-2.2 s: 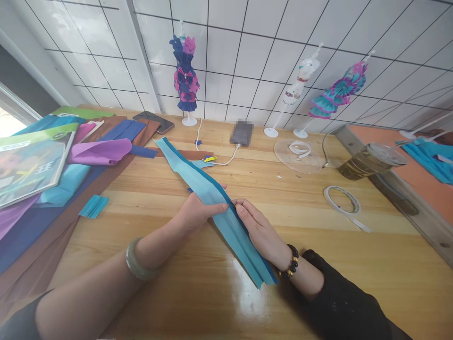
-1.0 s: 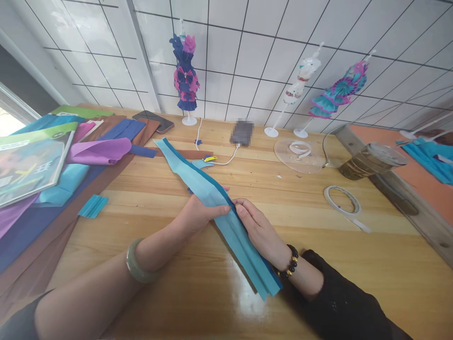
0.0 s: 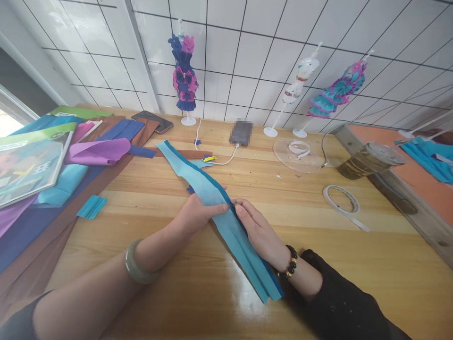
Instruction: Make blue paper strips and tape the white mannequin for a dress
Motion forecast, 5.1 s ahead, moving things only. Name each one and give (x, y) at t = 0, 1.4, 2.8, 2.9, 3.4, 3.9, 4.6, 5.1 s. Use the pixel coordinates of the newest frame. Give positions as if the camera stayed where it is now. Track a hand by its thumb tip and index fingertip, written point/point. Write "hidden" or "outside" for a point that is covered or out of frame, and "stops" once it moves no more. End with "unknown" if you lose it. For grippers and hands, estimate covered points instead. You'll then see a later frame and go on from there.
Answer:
long light blue paper strip with dark blue edge: (224, 220) (225, 222) (228, 227) (228, 227) (228, 227) (229, 229) stops

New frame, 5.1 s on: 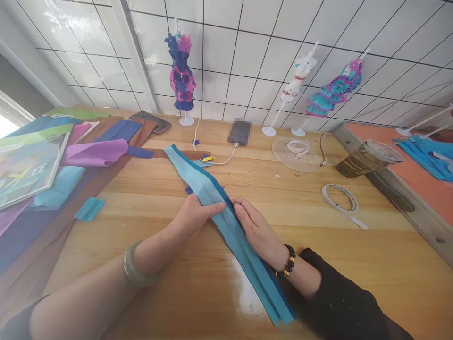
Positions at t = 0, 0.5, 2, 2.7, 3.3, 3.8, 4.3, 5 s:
long light blue paper strip with dark blue edge: (230, 230) (230, 229) (232, 236) (233, 236) (233, 238) (235, 240) stops
left hand: (227, 203)/(224, 187) (226, 200)/(224, 187) (230, 205)/(225, 189) (231, 206)/(225, 187) (226, 197)/(227, 197) (228, 202)/(224, 187) stops

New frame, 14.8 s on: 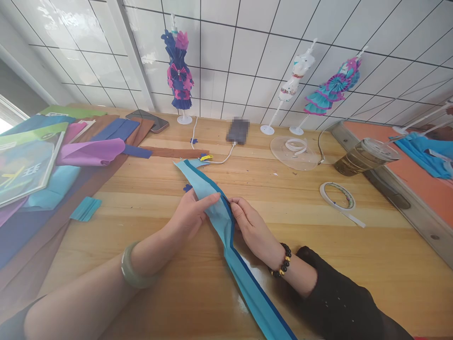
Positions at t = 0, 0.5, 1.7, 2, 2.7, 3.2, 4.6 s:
long light blue paper strip with dark blue edge: (229, 248) (230, 249) (223, 251) (221, 252) (218, 252) (212, 250) (213, 253)
left hand: (221, 194)/(221, 190) (222, 198)/(222, 190) (228, 205)/(227, 193) (229, 206)/(227, 193) (225, 199)/(227, 204) (216, 186)/(224, 199) (227, 202)/(216, 185)

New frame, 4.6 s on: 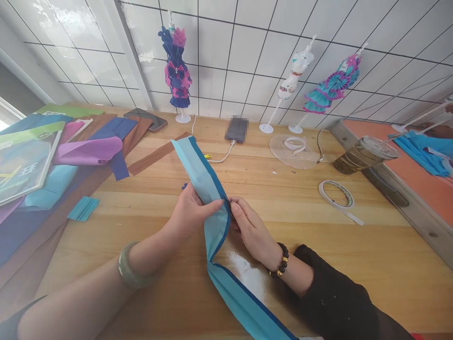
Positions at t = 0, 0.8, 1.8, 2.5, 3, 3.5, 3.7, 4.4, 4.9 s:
left hand: (225, 201)/(215, 184) (229, 206)/(218, 190) (222, 199)/(217, 188) (222, 200)/(219, 189) (222, 201)/(220, 190) (222, 200)/(219, 191) (223, 201)/(221, 193) (220, 198)/(218, 185) (227, 205)/(222, 187)

